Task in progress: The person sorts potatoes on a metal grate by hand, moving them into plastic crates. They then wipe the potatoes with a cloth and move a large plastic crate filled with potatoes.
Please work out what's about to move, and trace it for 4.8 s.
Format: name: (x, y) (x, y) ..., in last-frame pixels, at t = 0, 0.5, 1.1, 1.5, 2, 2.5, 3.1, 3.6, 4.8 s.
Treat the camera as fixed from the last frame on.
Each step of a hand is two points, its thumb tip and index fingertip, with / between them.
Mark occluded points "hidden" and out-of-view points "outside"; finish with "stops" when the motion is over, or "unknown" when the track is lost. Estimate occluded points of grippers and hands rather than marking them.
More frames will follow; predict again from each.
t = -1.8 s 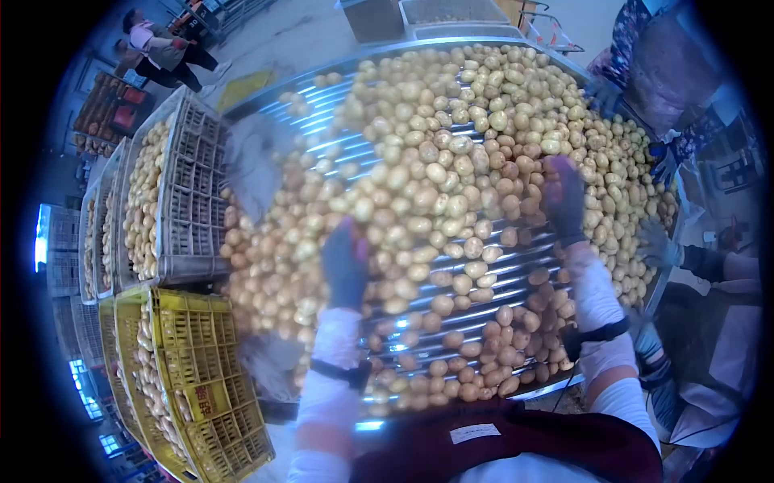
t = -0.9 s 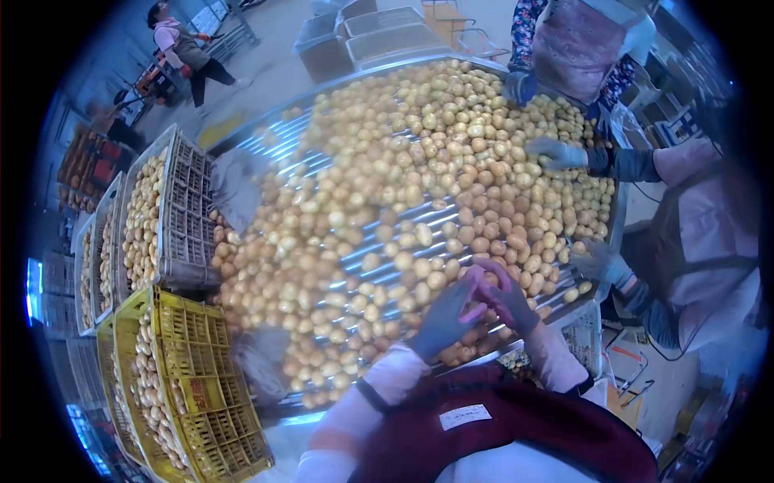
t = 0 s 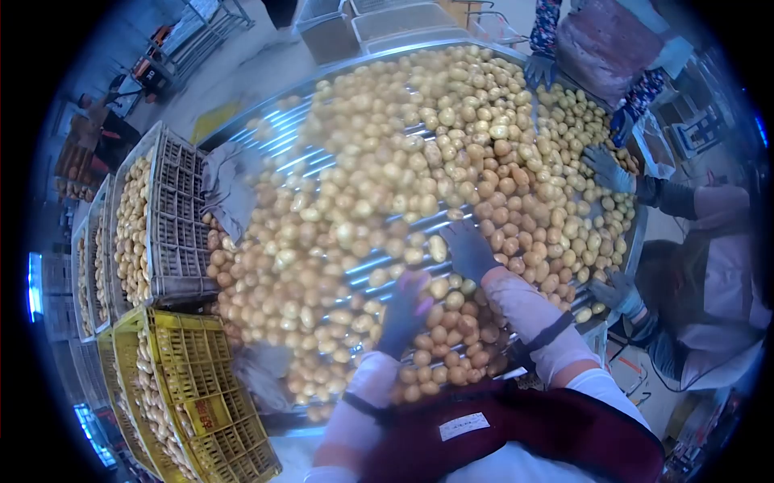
handful of potatoes: hidden hidden (393, 280) (406, 346) (347, 359) (344, 356) (527, 373) hidden hidden
left hand: (427, 301)/(423, 277) (409, 227)/(395, 212) (409, 280)/(404, 269) (388, 316)/(425, 306) (321, 355)/(345, 337) (319, 357)/(342, 337) (538, 390)/(546, 373) (568, 409)/(571, 389) (424, 335)/(421, 308)
right hand: (454, 249)/(443, 234) (475, 247)/(470, 231) (475, 223)/(477, 211) (409, 357)/(399, 324) (487, 320)/(485, 310) (414, 331)/(411, 326) (539, 353)/(521, 339) (571, 456)/(568, 450) (480, 302)/(479, 284)

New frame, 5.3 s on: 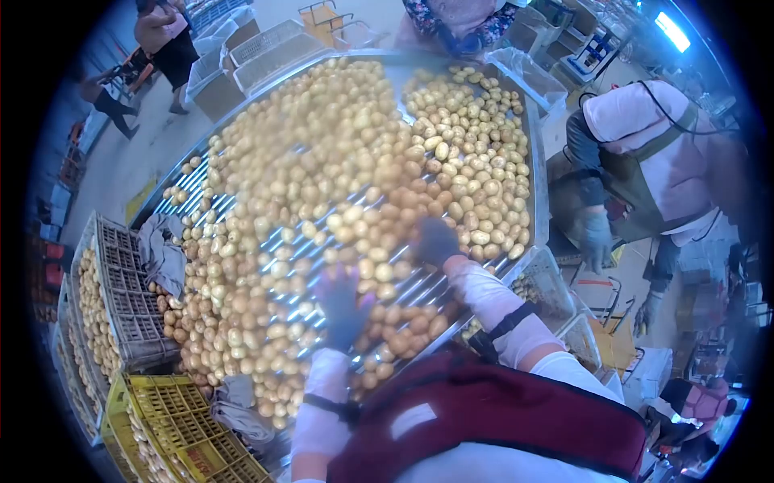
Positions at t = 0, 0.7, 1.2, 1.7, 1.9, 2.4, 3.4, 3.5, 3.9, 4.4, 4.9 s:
handful of potatoes: hidden hidden hidden hidden hidden hidden (363, 304) (386, 302) (558, 329) hidden hidden
left hand: (367, 296)/(352, 271) (318, 386)/(290, 372) (371, 329)/(353, 303) (316, 340)/(288, 326) (333, 328)/(318, 309) (248, 324)/(238, 316) (346, 316)/(333, 292) (348, 315)/(338, 291) (258, 337)/(261, 323) (331, 322)/(320, 301) (279, 401)/(265, 393)
right hand: (413, 239)/(418, 233) (581, 334)/(575, 330) (429, 281)/(427, 257) (373, 215)/(364, 191) (349, 194)/(344, 170) (267, 310)/(255, 306) (371, 280)/(343, 286) (401, 289)/(375, 283) (573, 323)/(563, 315) (469, 299)/(473, 282) (381, 246)/(370, 223)

